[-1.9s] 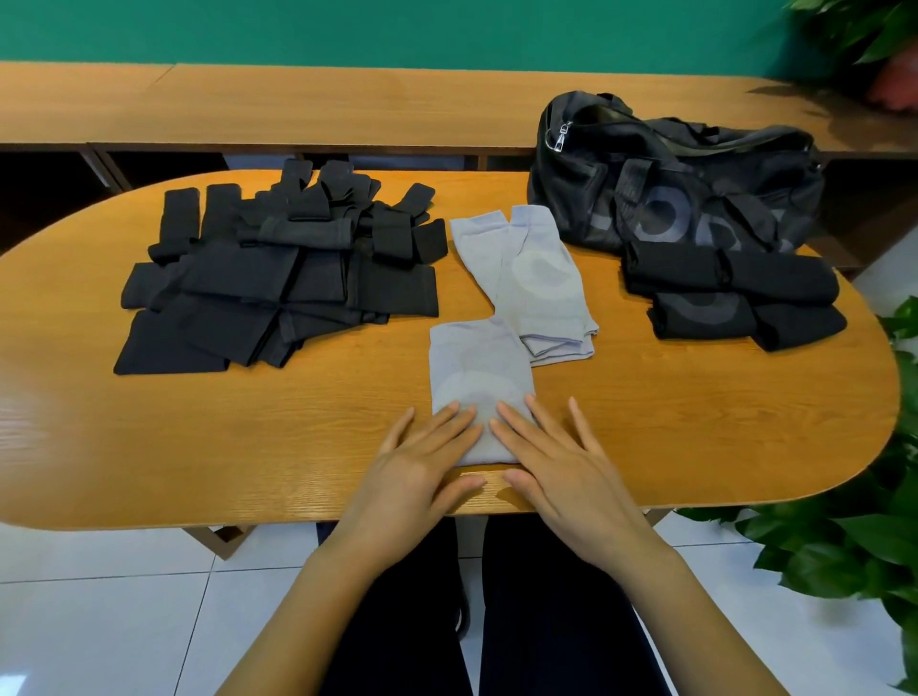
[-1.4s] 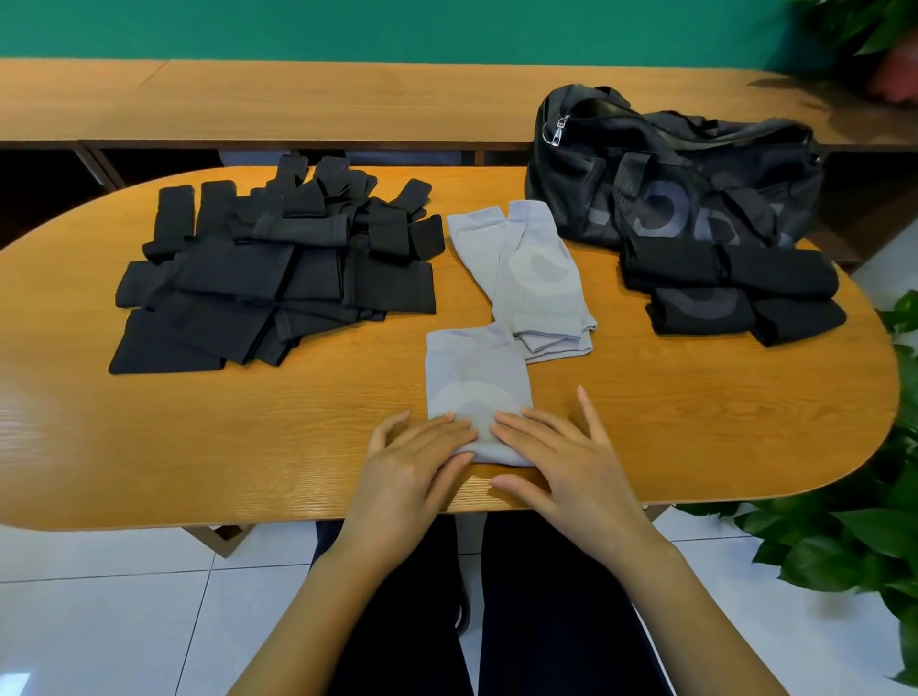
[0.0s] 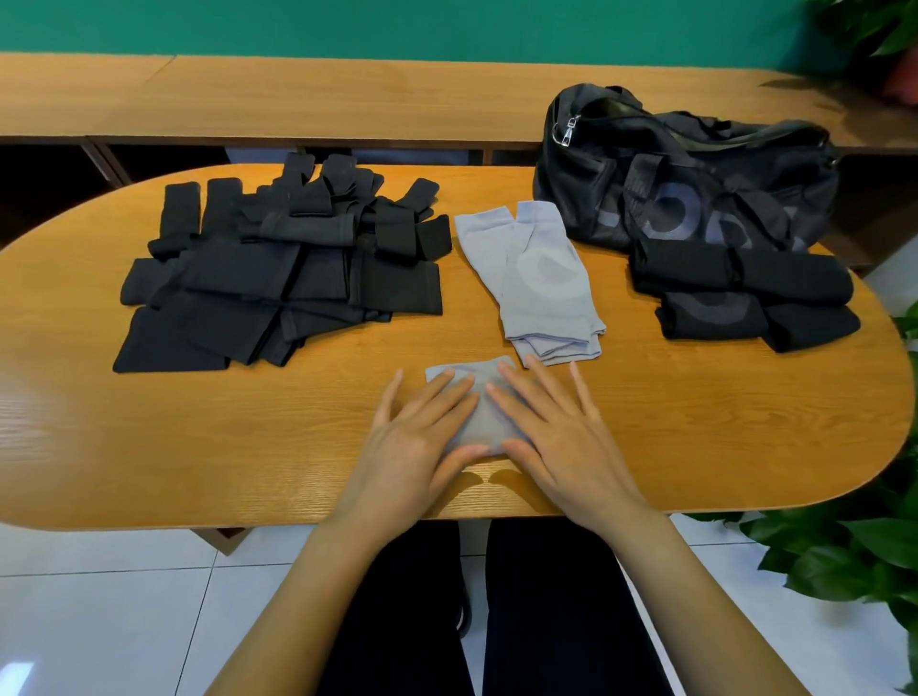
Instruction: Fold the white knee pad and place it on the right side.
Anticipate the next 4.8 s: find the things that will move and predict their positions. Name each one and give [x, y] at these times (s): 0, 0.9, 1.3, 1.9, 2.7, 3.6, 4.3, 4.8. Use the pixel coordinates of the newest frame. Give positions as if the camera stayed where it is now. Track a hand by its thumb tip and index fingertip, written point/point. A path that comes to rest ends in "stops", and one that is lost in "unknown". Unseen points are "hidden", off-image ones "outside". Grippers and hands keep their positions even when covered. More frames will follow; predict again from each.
light grey knee pad: [478, 406] [480, 406] [474, 388] [480, 374] [728, 221] [809, 249] stops
light grey knee pad: [549, 276] [549, 276] [549, 276] [549, 276] [549, 276] [549, 276] [553, 275] [573, 275]
light grey knee pad: [488, 253] [488, 253] [488, 253] [488, 253] [488, 253] [488, 253] [488, 253] [510, 277]
left hand: [484, 438]/[474, 391] [448, 398]/[438, 345] [455, 423]/[452, 372] [451, 402]/[451, 374] [505, 338]/[476, 309] [503, 337]/[476, 311] [499, 342]/[485, 316] [571, 352]/[565, 314]
right hand: [496, 430]/[490, 378] [498, 398]/[493, 366] [488, 360]/[495, 331] [461, 429]/[471, 421] [677, 266]/[705, 255] [777, 278]/[783, 296] [560, 343]/[549, 338] [625, 332]/[611, 328]

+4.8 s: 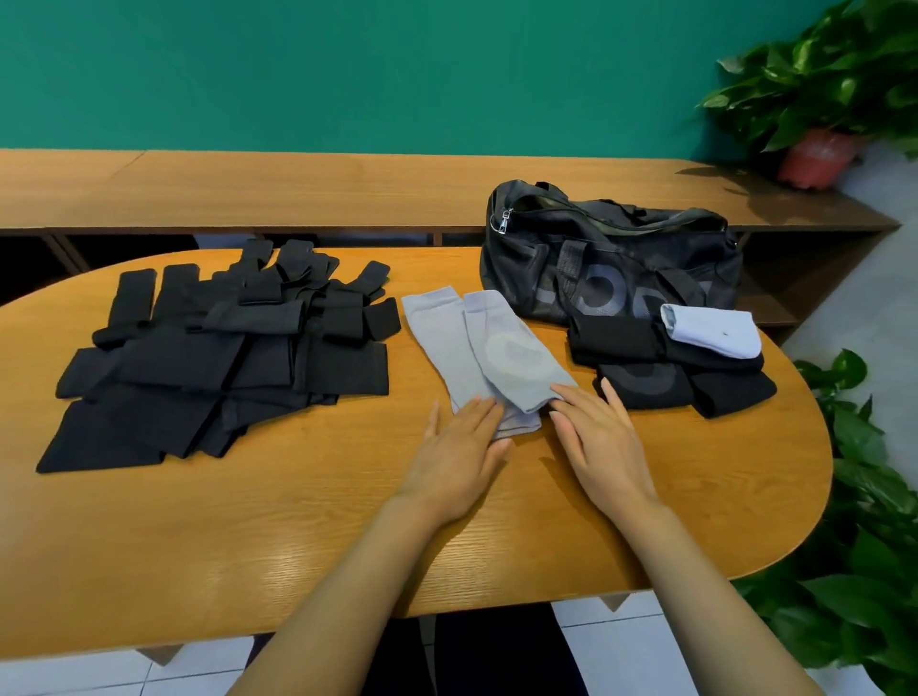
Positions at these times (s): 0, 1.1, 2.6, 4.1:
light grey knee pad: [514, 352] [508, 415] [503, 435] [504, 448]
light grey knee pad: [453, 356] [418, 375] stops
left hand: [508, 430]/[504, 392] [486, 478]/[490, 468] [494, 502]/[489, 452] [510, 511]/[503, 449]
right hand: [558, 409]/[549, 403] [551, 490]/[548, 464] [521, 523]/[501, 468] [517, 513]/[514, 454]

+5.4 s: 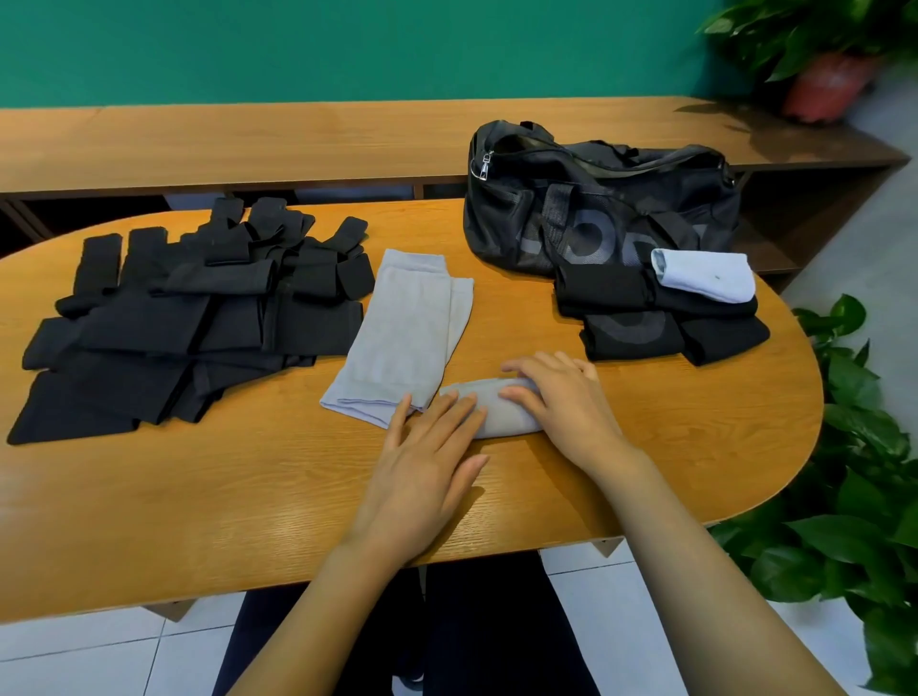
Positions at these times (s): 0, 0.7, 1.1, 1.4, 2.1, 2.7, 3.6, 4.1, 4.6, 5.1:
light grey knee pad: [492, 408] [491, 381] [557, 286] [618, 260] [610, 275] stops
light grey knee pad: [396, 337] [396, 337] [396, 337] [396, 337] [396, 337] [396, 337] [408, 330] [433, 323] [465, 323] [453, 336]
light grey knee pad: [458, 313] [458, 313] [458, 313] [458, 313] [458, 313] [458, 313] [458, 313] [457, 341] [484, 346] [477, 366]
left hand: [483, 452]/[478, 412] [475, 397]/[474, 368] [433, 364]/[408, 331] [426, 380]/[400, 347] [422, 380]/[401, 352] [422, 378]/[404, 350] [359, 382]/[361, 363] [382, 391]/[370, 359] [418, 421]/[441, 395] [413, 418]/[434, 407]
right hand: [502, 381]/[498, 360] [492, 418]/[497, 406] [533, 341]/[548, 313] [589, 296]/[609, 277] [585, 306]/[604, 289] [575, 294]/[581, 267] [395, 409]/[401, 391] [443, 391]/[451, 386] [488, 395]/[489, 378] [473, 425]/[465, 407]

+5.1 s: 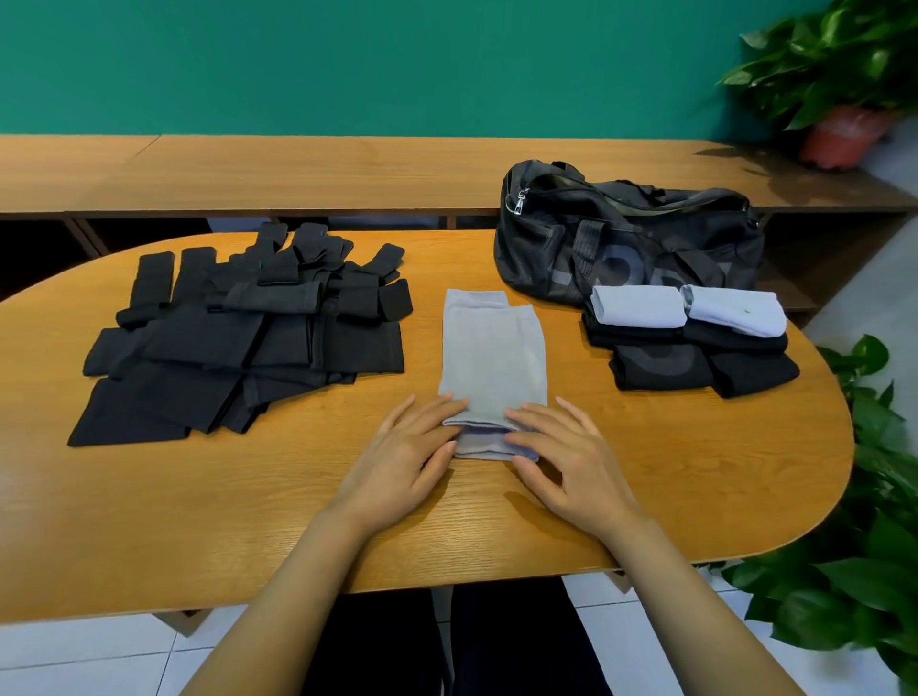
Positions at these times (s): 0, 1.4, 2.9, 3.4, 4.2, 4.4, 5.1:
light grey knee pad: [485, 360] [477, 371] [454, 416] [458, 425] [451, 422] [453, 424] [462, 440]
light grey knee pad: [514, 390] [523, 408] [531, 386] stops
left hand: [453, 438]/[470, 428] [420, 434]/[457, 392] [441, 469]/[428, 428] [425, 435]/[414, 399] [449, 472]/[446, 415] [445, 471]/[446, 424] [444, 478]/[431, 433]
right hand: [511, 447]/[501, 430] [540, 411]/[558, 365] [497, 446]/[495, 427] [479, 408]/[489, 378] [467, 473]/[459, 422] [468, 473]/[462, 426] [481, 461]/[487, 412]

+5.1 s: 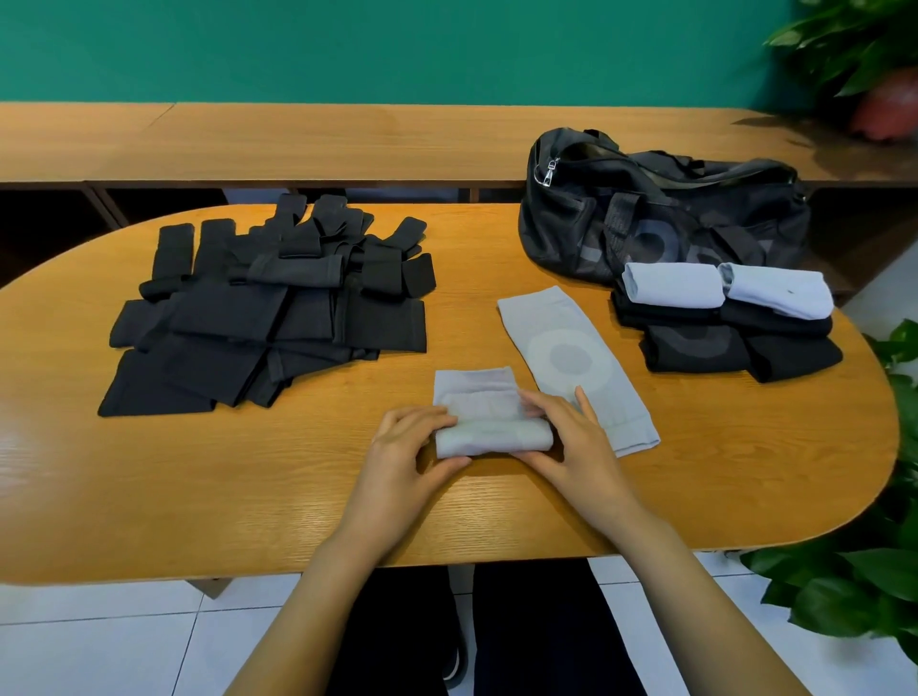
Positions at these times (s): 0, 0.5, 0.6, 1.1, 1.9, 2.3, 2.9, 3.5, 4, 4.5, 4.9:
light grey knee pad: [488, 419] [476, 396] [481, 393] [480, 392] [568, 320] [701, 326] [726, 381] stops
light grey knee pad: [574, 367] [574, 367] [574, 367] [574, 367] [574, 367] [553, 359] [542, 356] [540, 358] [535, 363] [514, 368] [507, 371]
left hand: [472, 457]/[458, 411] [441, 396]/[410, 356] [459, 400]/[443, 355] [464, 417]/[458, 368] [496, 379]/[482, 347] [519, 387]/[513, 398] [489, 386]/[492, 395] [490, 387]/[493, 397] [498, 407]/[495, 381] [475, 408]/[486, 397] [491, 425]/[489, 408]
right hand: [508, 440]/[514, 392] [506, 387]/[524, 357] [505, 380]/[521, 351] [483, 420]/[493, 361] [548, 374]/[561, 332] [671, 372]/[689, 347] [725, 404]/[713, 398] [685, 397]/[689, 370] [618, 402]/[625, 362] [557, 414]/[543, 436] [555, 417]/[526, 412]

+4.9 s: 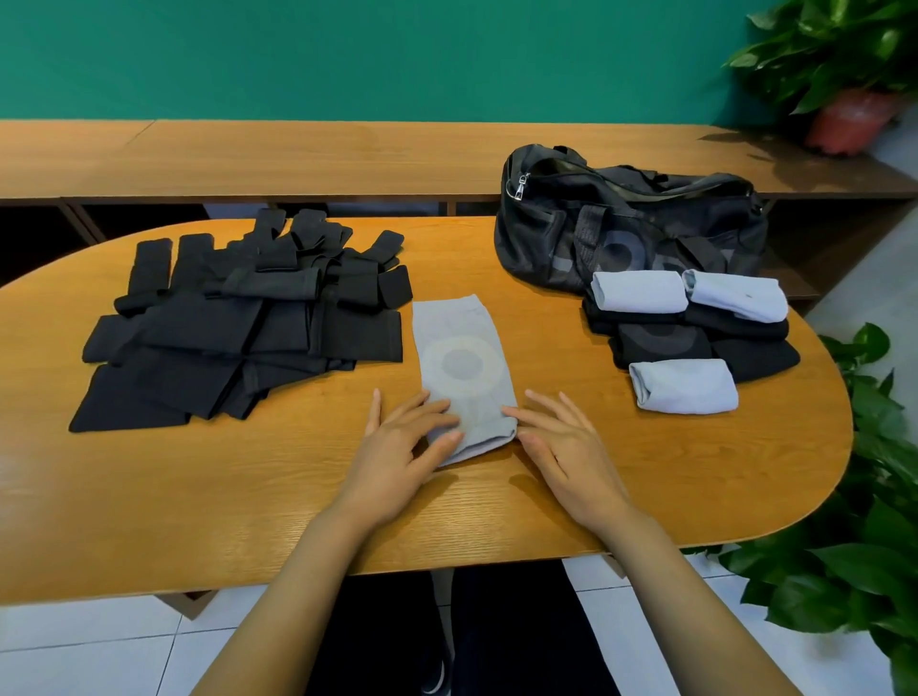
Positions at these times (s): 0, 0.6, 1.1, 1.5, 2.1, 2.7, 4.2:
light grey knee pad: [465, 376] [471, 382] [459, 385] [455, 386] [460, 399] [460, 400] [446, 404]
left hand: [461, 431]/[463, 415] [443, 424]/[436, 430] [452, 430]/[444, 399] [468, 461]/[469, 408] [456, 450]/[467, 433] [459, 442]/[454, 430] [459, 453]/[450, 399]
right hand: [523, 422]/[499, 419] [542, 408]/[511, 421] [520, 418]/[504, 422] [493, 460]/[479, 412] [490, 474]/[486, 427] [503, 428]/[506, 428] [476, 451]/[466, 407]

